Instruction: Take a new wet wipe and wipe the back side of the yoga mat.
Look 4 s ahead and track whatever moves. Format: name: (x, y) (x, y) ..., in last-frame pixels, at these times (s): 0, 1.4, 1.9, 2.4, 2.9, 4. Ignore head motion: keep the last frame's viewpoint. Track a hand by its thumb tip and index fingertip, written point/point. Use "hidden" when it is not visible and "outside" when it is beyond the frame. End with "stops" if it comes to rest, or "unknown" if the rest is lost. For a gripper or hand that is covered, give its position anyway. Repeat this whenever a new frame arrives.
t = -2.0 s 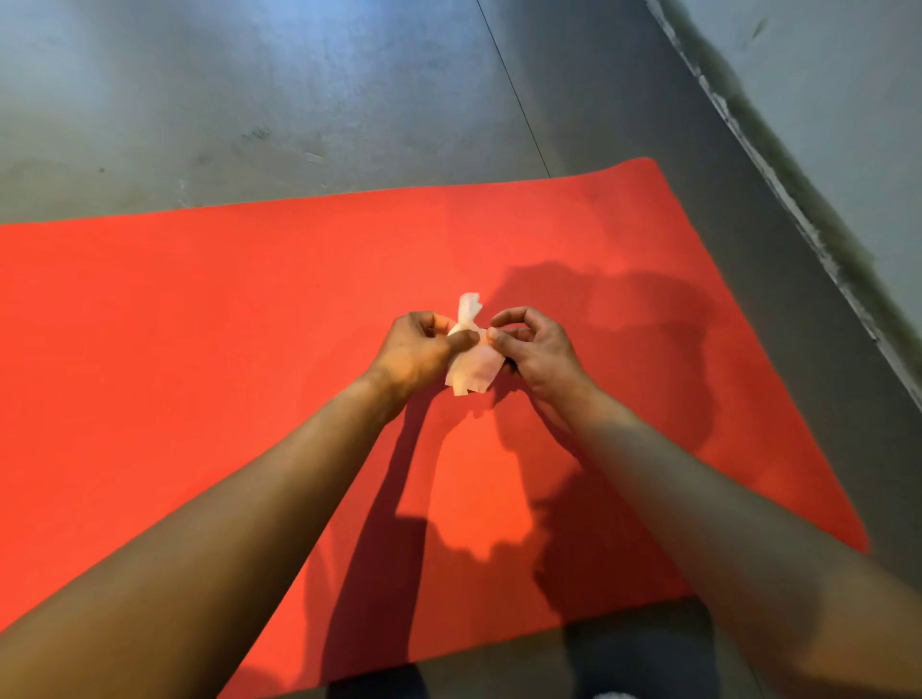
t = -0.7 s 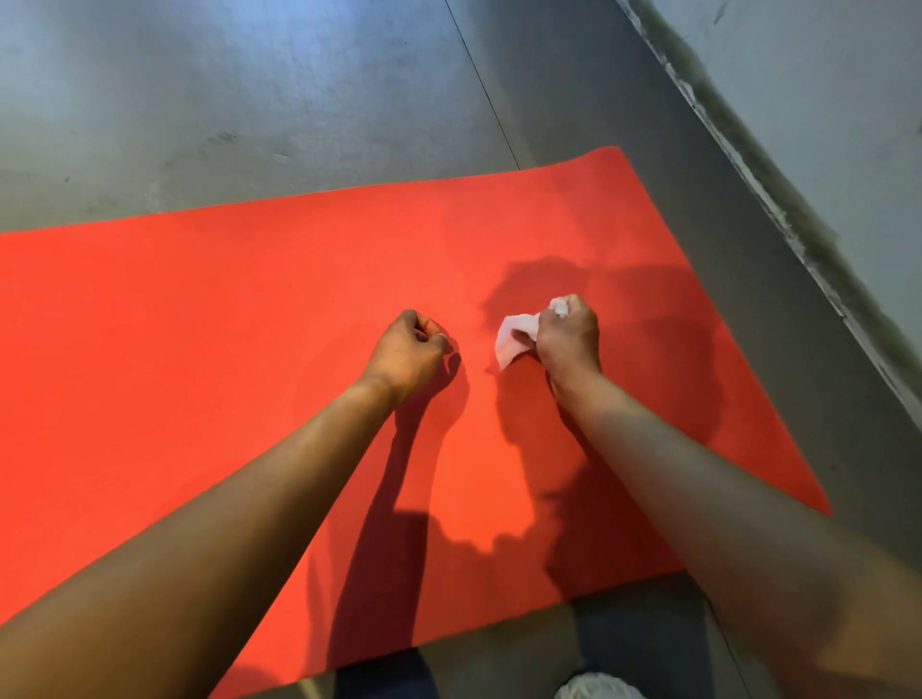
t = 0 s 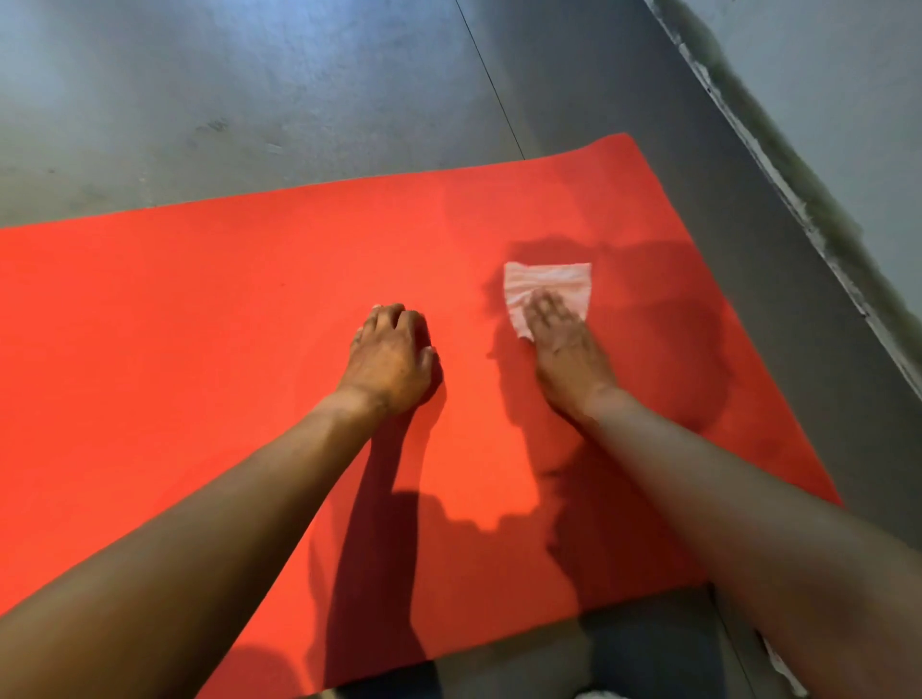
white wet wipe: (547, 294) (464, 240) (466, 229) (464, 208) (462, 191) (435, 243)
left hand: (426, 351)/(416, 323) (431, 315)/(400, 273) (433, 318)/(403, 275) (433, 317)/(405, 272) (432, 317)/(405, 273) (414, 327)/(389, 290)
right hand: (546, 341)/(533, 303) (471, 278)/(461, 248) (457, 275)/(448, 245) (450, 241)/(447, 217) (445, 225)/(441, 206) (430, 280)/(420, 257)

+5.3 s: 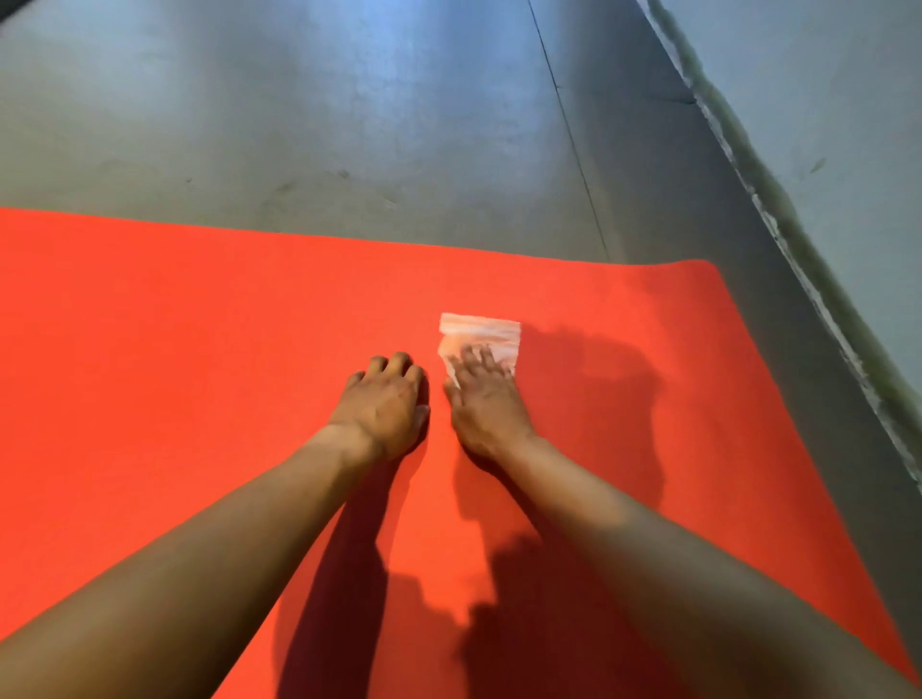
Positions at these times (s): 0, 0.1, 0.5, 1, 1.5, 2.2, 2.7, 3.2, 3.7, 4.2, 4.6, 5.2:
white wet wipe: (480, 343) (459, 344) (517, 301) (504, 264) (487, 262) (426, 362) (406, 397) (412, 400) (413, 393) (412, 386) (430, 396) (423, 421)
left hand: (426, 407)/(418, 381) (423, 400)/(416, 376) (407, 369)/(386, 337) (406, 368)/(385, 332) (403, 366)/(384, 326) (357, 428)/(355, 369) (343, 483)/(344, 416) (349, 520)/(354, 435) (354, 507)/(355, 426) (362, 474)/(359, 398) (374, 437)/(365, 367) (347, 453)/(350, 395)
right hand: (449, 379)/(450, 350) (442, 380)/(437, 354) (472, 324)/(480, 301) (466, 279)/(477, 261) (446, 292)/(455, 267) (409, 413)/(406, 376) (388, 449)/(391, 409) (386, 447)/(389, 410) (382, 436)/(385, 403) (387, 435)/(385, 404) (400, 443)/(404, 415) (387, 481)/(395, 442)

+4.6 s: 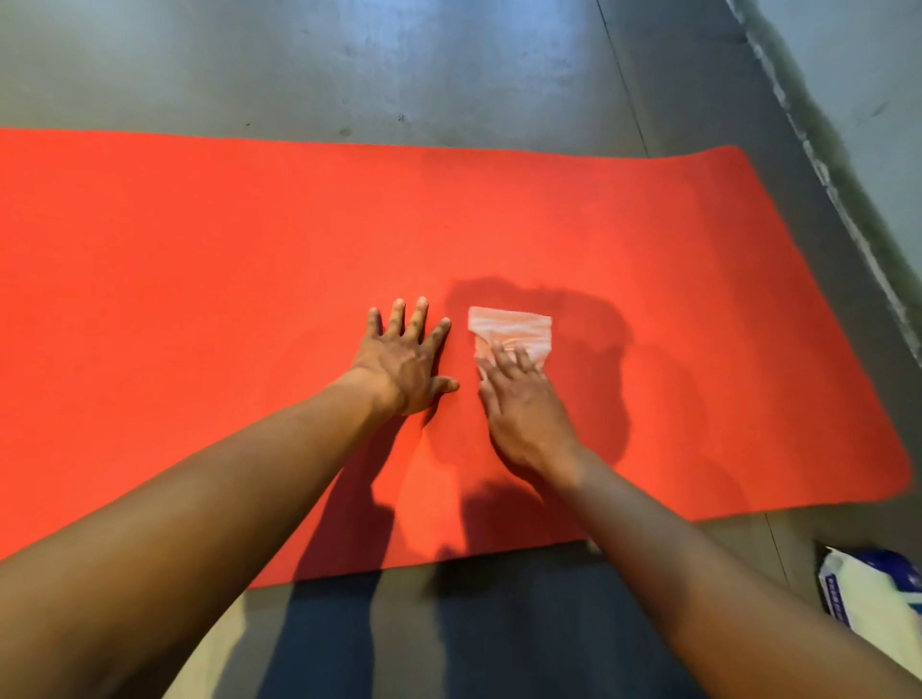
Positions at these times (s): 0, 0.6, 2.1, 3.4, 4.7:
white wet wipe: (510, 337) (504, 360) (525, 372) (589, 418) (540, 434)
red yoga mat: (403, 331) (403, 331) (403, 331) (403, 331) (448, 327)
left hand: (459, 375)/(444, 310) (437, 389)/(433, 337) (465, 456)/(444, 348) (463, 445)/(445, 369) (483, 532)/(451, 474)
right hand: (486, 379)/(481, 356) (474, 414)/(475, 380) (495, 423)/(492, 391) (557, 453)/(563, 425) (528, 463)/(519, 452)

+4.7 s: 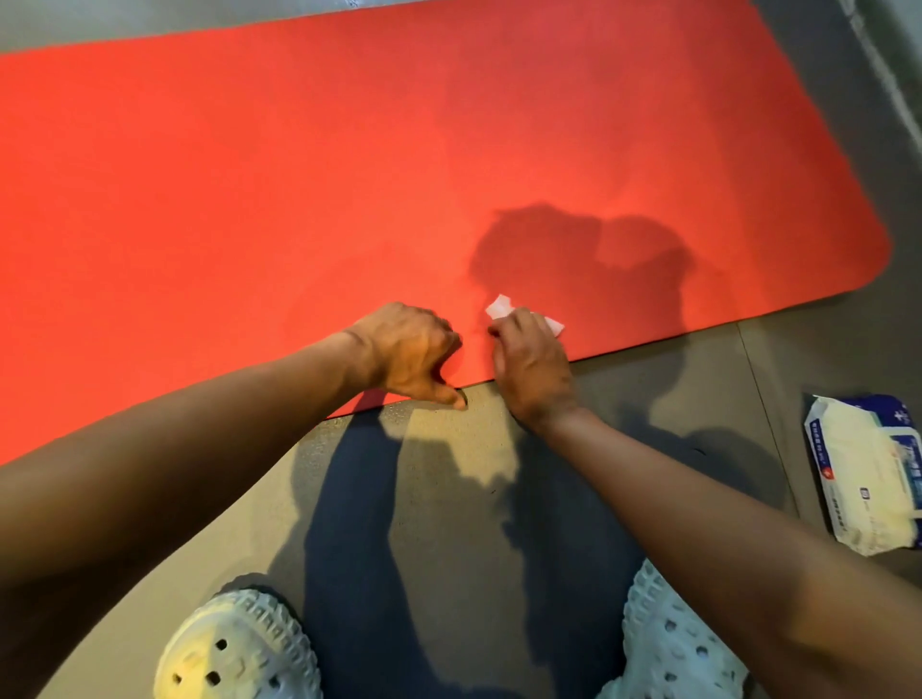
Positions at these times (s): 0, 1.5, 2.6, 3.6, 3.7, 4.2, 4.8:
white wet wipe: (519, 313) (496, 296) (543, 284) (529, 259) (528, 252) (548, 233) (492, 259)
red yoga mat: (403, 202) (467, 223) (439, 231) stops
left hand: (465, 402)/(434, 358) (489, 319)/(473, 293) (491, 298)/(455, 229) (427, 301)/(416, 275) (425, 298)/(415, 272) (420, 297)/(407, 254) (444, 321)/(409, 257)
right hand: (509, 342)/(500, 333) (506, 325)/(497, 315) (554, 317)/(548, 311) (544, 272)/(547, 265) (541, 270)/(544, 263) (540, 262)/(538, 249) (512, 277)/(501, 274)

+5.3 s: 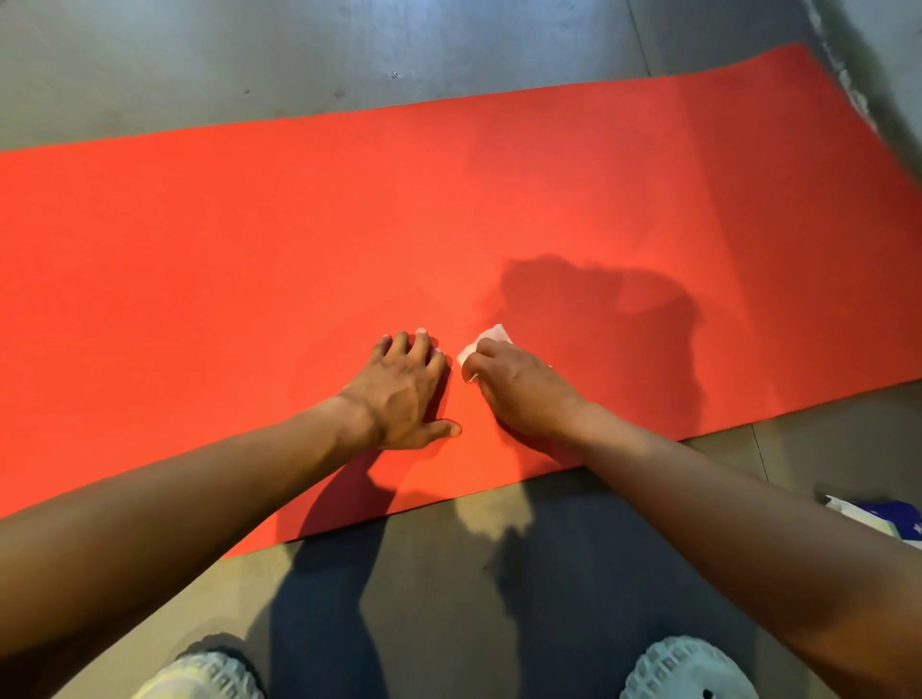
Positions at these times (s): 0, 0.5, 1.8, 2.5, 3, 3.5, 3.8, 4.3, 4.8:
white wet wipe: (486, 343) (497, 342) (486, 310) (534, 267) (474, 279) (540, 265) (514, 267) (481, 270) (506, 234)
left hand: (459, 431)/(433, 361) (461, 430)/(448, 376) (446, 345)/(439, 321) (444, 350)/(436, 324) (441, 349)/(436, 319) (440, 348)/(437, 319) (431, 335)/(428, 315) (424, 311)/(419, 292) (422, 266)/(415, 252)
right hand: (485, 375)/(474, 381) (504, 381)/(492, 374) (505, 347)/(489, 341) (526, 310)/(513, 299) (471, 327)/(458, 311) (523, 307)/(518, 310) (507, 307)/(487, 280) (492, 306)/(482, 291) (486, 273)/(468, 255)

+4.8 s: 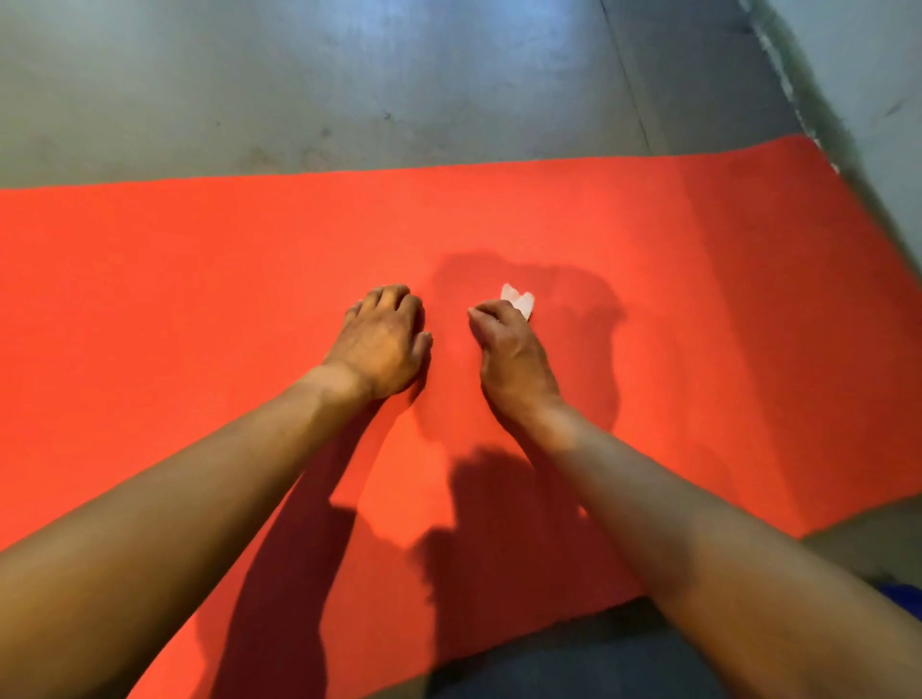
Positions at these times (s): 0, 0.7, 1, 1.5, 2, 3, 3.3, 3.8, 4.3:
white wet wipe: (517, 301) (470, 309) (532, 272) (479, 253) (468, 213) (413, 184) (468, 185) (478, 287) (452, 347)
left hand: (426, 335)/(416, 317) (416, 327)/(409, 302) (404, 305)/(387, 274) (426, 312)/(394, 272) (426, 319)/(389, 266) (426, 314)/(390, 255) (428, 310)/(388, 244) (421, 315)/(389, 272) (404, 340)/(390, 312)
right hand: (495, 343)/(475, 321) (472, 340)/(467, 342) (526, 304)/(523, 291) (496, 280)/(488, 272) (476, 248)/(466, 242) (424, 227)/(411, 221) (475, 223)/(464, 223) (480, 294)/(473, 316) (455, 361)/(443, 357)

